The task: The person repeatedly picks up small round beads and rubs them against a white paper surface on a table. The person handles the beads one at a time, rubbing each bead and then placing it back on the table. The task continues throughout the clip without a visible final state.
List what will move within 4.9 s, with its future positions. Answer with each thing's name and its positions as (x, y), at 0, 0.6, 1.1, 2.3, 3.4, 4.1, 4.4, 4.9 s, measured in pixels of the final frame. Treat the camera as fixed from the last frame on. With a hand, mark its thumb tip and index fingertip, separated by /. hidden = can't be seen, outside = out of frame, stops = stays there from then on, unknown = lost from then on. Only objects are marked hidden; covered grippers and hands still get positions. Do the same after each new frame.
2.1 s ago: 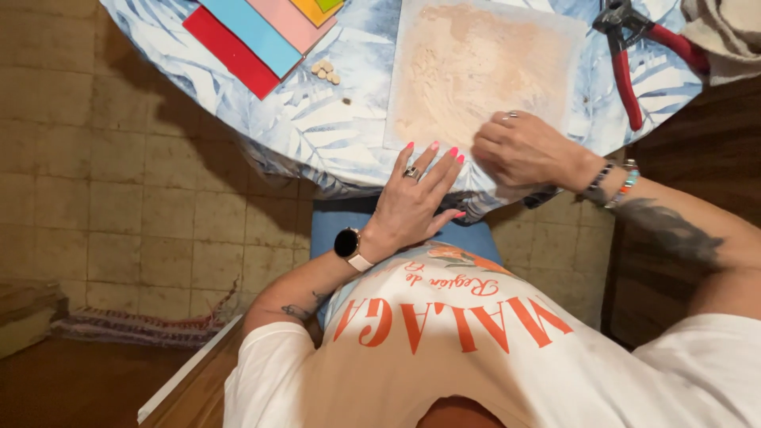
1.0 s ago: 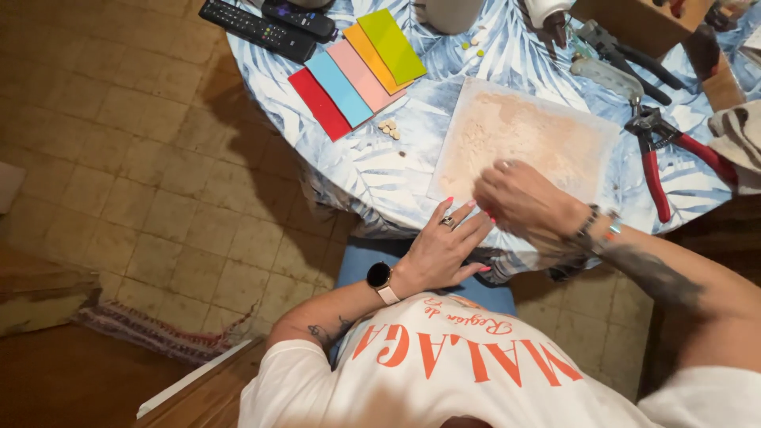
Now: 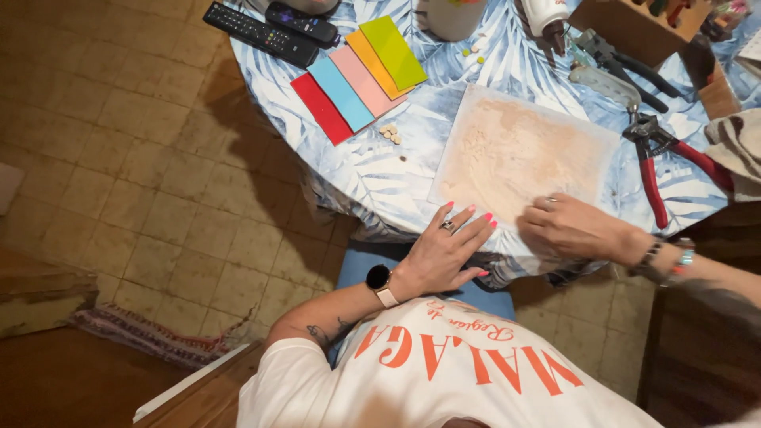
small round lime-green bead: hidden (497, 189) hidden hidden (507, 228) hidden hidden hidden
left hand: (483, 269)/(493, 226) (497, 203)/(500, 175) (497, 207)/(502, 187) (484, 269)/(492, 232) (503, 241)/(506, 214) (507, 241)/(514, 226) (500, 264)/(500, 232) (489, 270)/(494, 234)
right hand: (529, 237)/(530, 230) (500, 188)/(500, 207) (500, 198)/(501, 212) (530, 238)/(534, 235) (513, 227)/(512, 240) (515, 234)/(514, 252) (534, 230)/(544, 234) (490, 216)/(501, 218)

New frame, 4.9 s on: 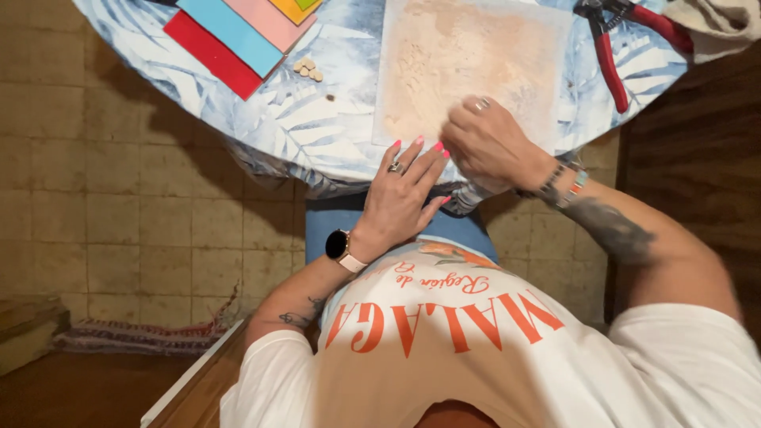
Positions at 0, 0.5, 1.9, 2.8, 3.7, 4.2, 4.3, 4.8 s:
small round lime-green bead: hidden hidden (440, 137) hidden hidden (443, 121) (442, 123) hidden
left hand: (448, 197)/(445, 157) (444, 197)/(444, 159) (438, 151)/(444, 119) (454, 179)/(448, 144) (445, 185)/(440, 147) (441, 135)/(443, 107) (443, 135)/(443, 110) (441, 150)/(437, 124)
right hand: (440, 136)/(452, 135) (418, 115)/(433, 116) (444, 139)/(452, 152) (492, 134)/(500, 130) (494, 117)/(496, 115) (449, 118)/(452, 136) (448, 121)/(451, 138) (457, 125)/(463, 135)

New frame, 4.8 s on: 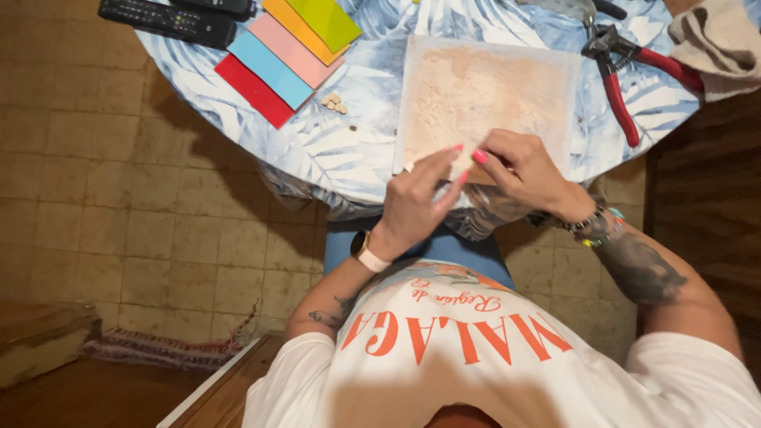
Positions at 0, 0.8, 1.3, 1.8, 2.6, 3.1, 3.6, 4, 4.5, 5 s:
small round lime-green bead: hidden hidden hidden hidden (460, 151) hidden hidden hidden (463, 173) hidden
left hand: (460, 175)/(457, 152) (455, 219)/(461, 180) (450, 222)/(461, 184) (457, 185)/(455, 151) (455, 163)/(459, 142) (463, 207)/(461, 176) (451, 225)/(458, 185) (464, 216)/(456, 182) (457, 185)/(462, 164) (466, 194)/(462, 172)
right hand: (476, 154)/(482, 163) (483, 182)/(487, 174) (444, 135)/(450, 132) (479, 152)/(494, 158) (467, 144)/(470, 164) (517, 175)/(525, 168) (441, 124)/(451, 132) (520, 160)/(517, 162) (470, 175)/(479, 190) (480, 176)/(485, 182)

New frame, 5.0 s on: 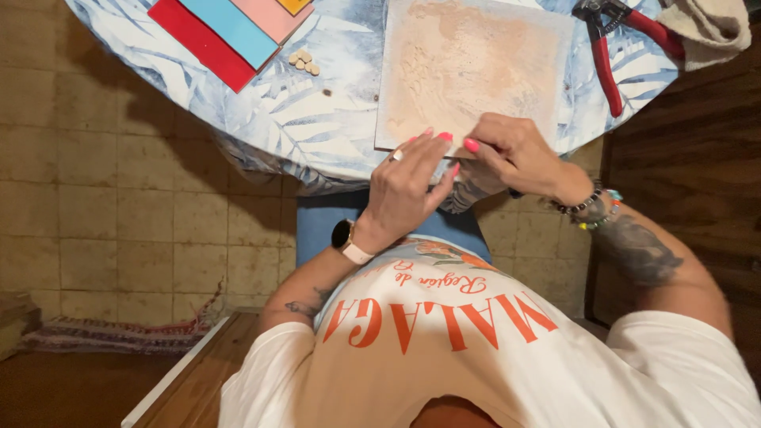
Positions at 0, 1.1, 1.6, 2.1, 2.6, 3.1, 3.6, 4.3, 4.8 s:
small round lime-green bead: hidden hidden hidden (456, 152) (455, 156) hidden hidden hidden (435, 161)
left hand: (455, 166)/(451, 141) (440, 196)/(446, 159) (446, 195)/(444, 162) (450, 166)/(456, 142) (451, 163)/(455, 147) (447, 191)/(446, 158) (446, 196)/(447, 158) (430, 147)/(440, 161) (428, 171)/(439, 151)
right hand: (469, 146)/(473, 151) (444, 137)/(454, 134) (522, 144)/(518, 142) (462, 152)/(463, 168) (460, 153)/(463, 167) (449, 138)/(457, 135) (528, 154)/(528, 149) (437, 164)/(427, 181) (441, 166)/(430, 186)

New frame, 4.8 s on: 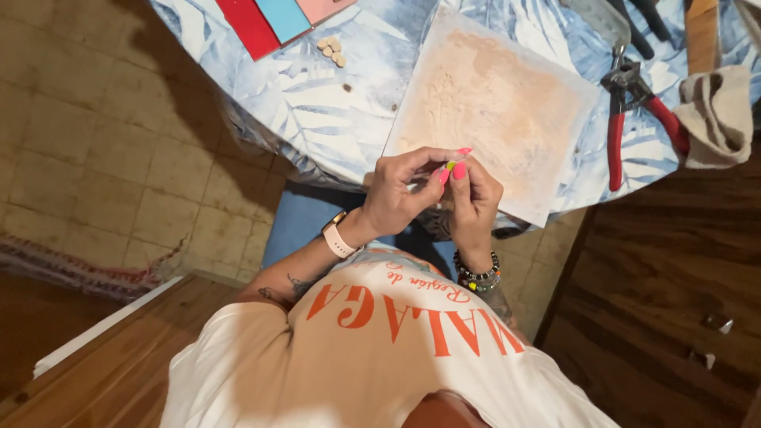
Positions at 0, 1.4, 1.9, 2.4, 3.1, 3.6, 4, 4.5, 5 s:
left hand: (443, 173)/(458, 157) (442, 185)/(454, 167) (452, 205)/(453, 171) (449, 212)/(455, 173) (457, 184)/(477, 151) (457, 181)/(475, 155) (457, 184)/(468, 160) (449, 191)/(456, 168) (464, 187)/(470, 154)
right hand: (456, 171)/(439, 189) (462, 134)/(471, 139) (472, 175)/(472, 174) (468, 175)/(471, 169) (464, 169)/(450, 182) (475, 169)/(458, 186) (467, 172)/(457, 185) (458, 153)/(468, 150) (487, 171)/(483, 173)

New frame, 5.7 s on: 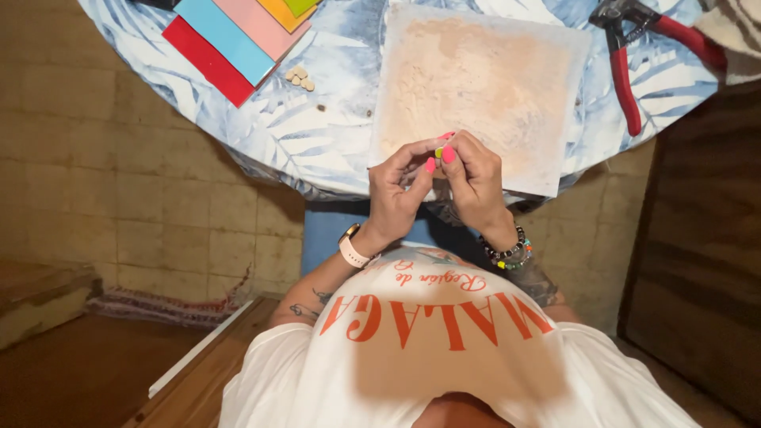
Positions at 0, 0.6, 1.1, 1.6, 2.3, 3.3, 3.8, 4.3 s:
small round lime-green bead: (439, 153) (437, 154) (435, 157) (414, 34) outside outside stops
left hand: (434, 163)/(441, 141) (435, 168)/(447, 137) (433, 167)/(443, 140) (430, 168)/(438, 143) (332, 136)/(332, 106) (290, 50)/(283, 45) (292, 47)/(283, 39) (291, 49)/(290, 43)
right hand: (445, 148)/(439, 167) (445, 151)/(439, 169) (444, 160)/(440, 172) (431, 155)/(430, 168) outside (440, 135)/(453, 148) (435, 152)/(444, 166) (437, 158)/(441, 164)

